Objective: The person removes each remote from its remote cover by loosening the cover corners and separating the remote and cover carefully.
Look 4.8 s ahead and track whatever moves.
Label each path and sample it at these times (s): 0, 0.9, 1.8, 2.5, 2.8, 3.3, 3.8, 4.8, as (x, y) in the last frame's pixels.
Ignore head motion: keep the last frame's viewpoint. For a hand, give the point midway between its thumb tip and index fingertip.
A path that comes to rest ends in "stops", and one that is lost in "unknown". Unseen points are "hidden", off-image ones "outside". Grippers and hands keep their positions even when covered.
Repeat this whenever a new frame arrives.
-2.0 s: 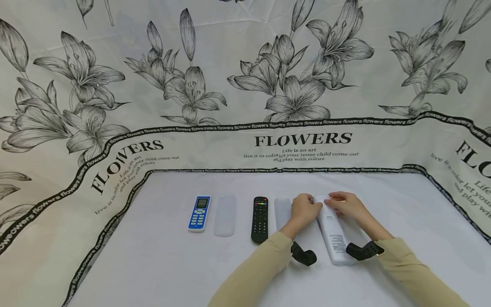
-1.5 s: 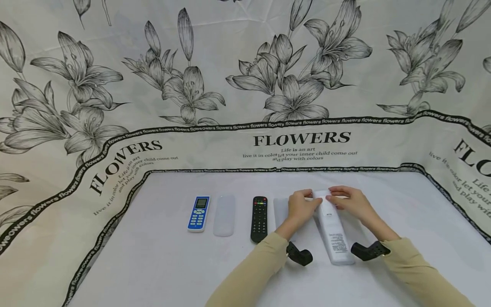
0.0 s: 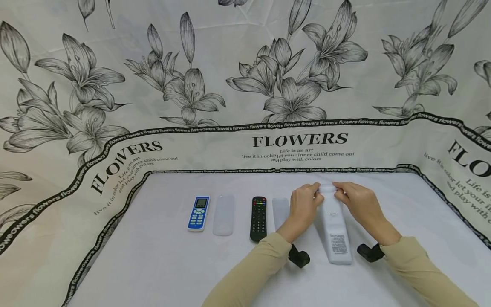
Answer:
white remote control: (335, 226) (334, 220) (336, 216) (336, 216) (337, 216) (338, 218) (337, 216) (333, 210)
translucent silicone remote cover: (335, 223) (334, 218) (336, 213) (336, 215) (337, 215) (338, 217) (335, 218) (330, 214)
left hand: (325, 189) (329, 181) (333, 182) (335, 185) (336, 185) (335, 187) (335, 198) (332, 201)
right hand: (343, 187) (350, 179) (356, 179) (356, 183) (356, 185) (358, 190) (354, 200) (350, 201)

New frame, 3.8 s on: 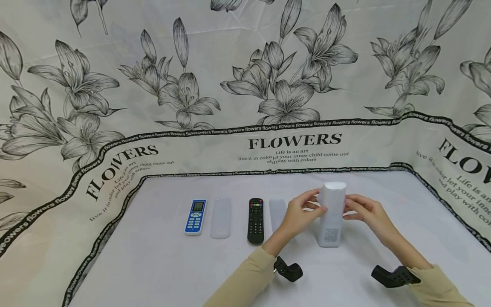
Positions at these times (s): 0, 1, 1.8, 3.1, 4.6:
left hand: (330, 198) (327, 200) (326, 202) (326, 207) (324, 213)
right hand: (349, 199) (345, 200) (345, 202) (344, 208) (344, 212)

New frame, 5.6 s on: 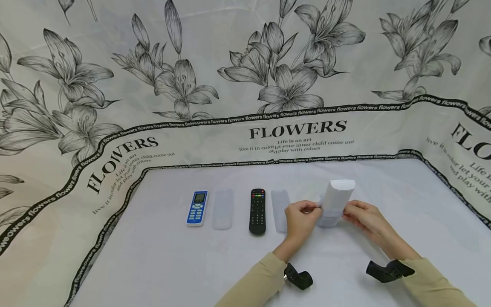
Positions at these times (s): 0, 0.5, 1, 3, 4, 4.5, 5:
white remote control: (335, 203) (335, 202) (335, 203) (340, 218) (339, 204) (342, 217) (335, 231)
translucent silicone remote cover: (329, 215) (329, 215) (329, 216) (333, 209) (331, 196) (332, 201) (332, 208)

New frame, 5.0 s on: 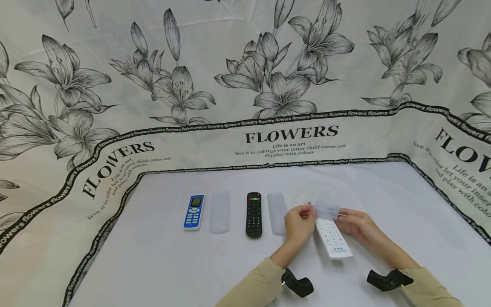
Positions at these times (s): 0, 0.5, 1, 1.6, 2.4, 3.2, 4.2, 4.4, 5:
white remote control: (329, 232) (322, 225) (324, 219) (319, 218) stops
translucent silicone remote cover: (325, 210) (323, 205) (325, 197) stops
right hand: (344, 213) (337, 206) (335, 202) (341, 198) (334, 184) (335, 178) (323, 176) (324, 174) (324, 170)

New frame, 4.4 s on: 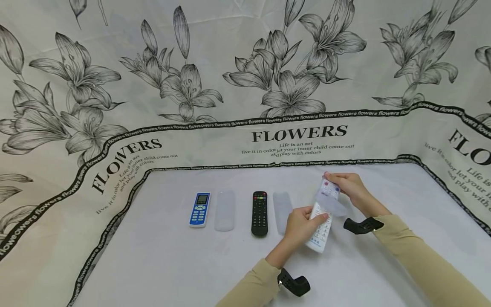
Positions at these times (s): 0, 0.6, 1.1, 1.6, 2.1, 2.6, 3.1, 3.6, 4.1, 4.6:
translucent silicone remote cover: (331, 200) (332, 201) (331, 202) (321, 193) (322, 195) stops

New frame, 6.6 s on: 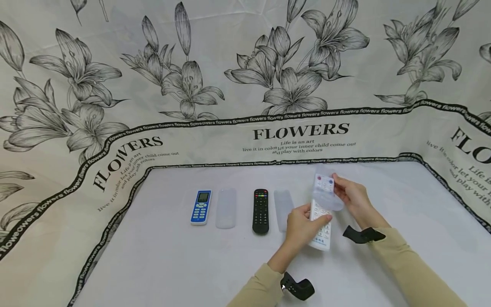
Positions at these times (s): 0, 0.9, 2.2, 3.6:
white remote control: (322, 213) (328, 222) stops
left hand: (334, 213) (340, 221) (335, 218) (332, 214)
right hand: (339, 175) (342, 169) (329, 171) (338, 177)

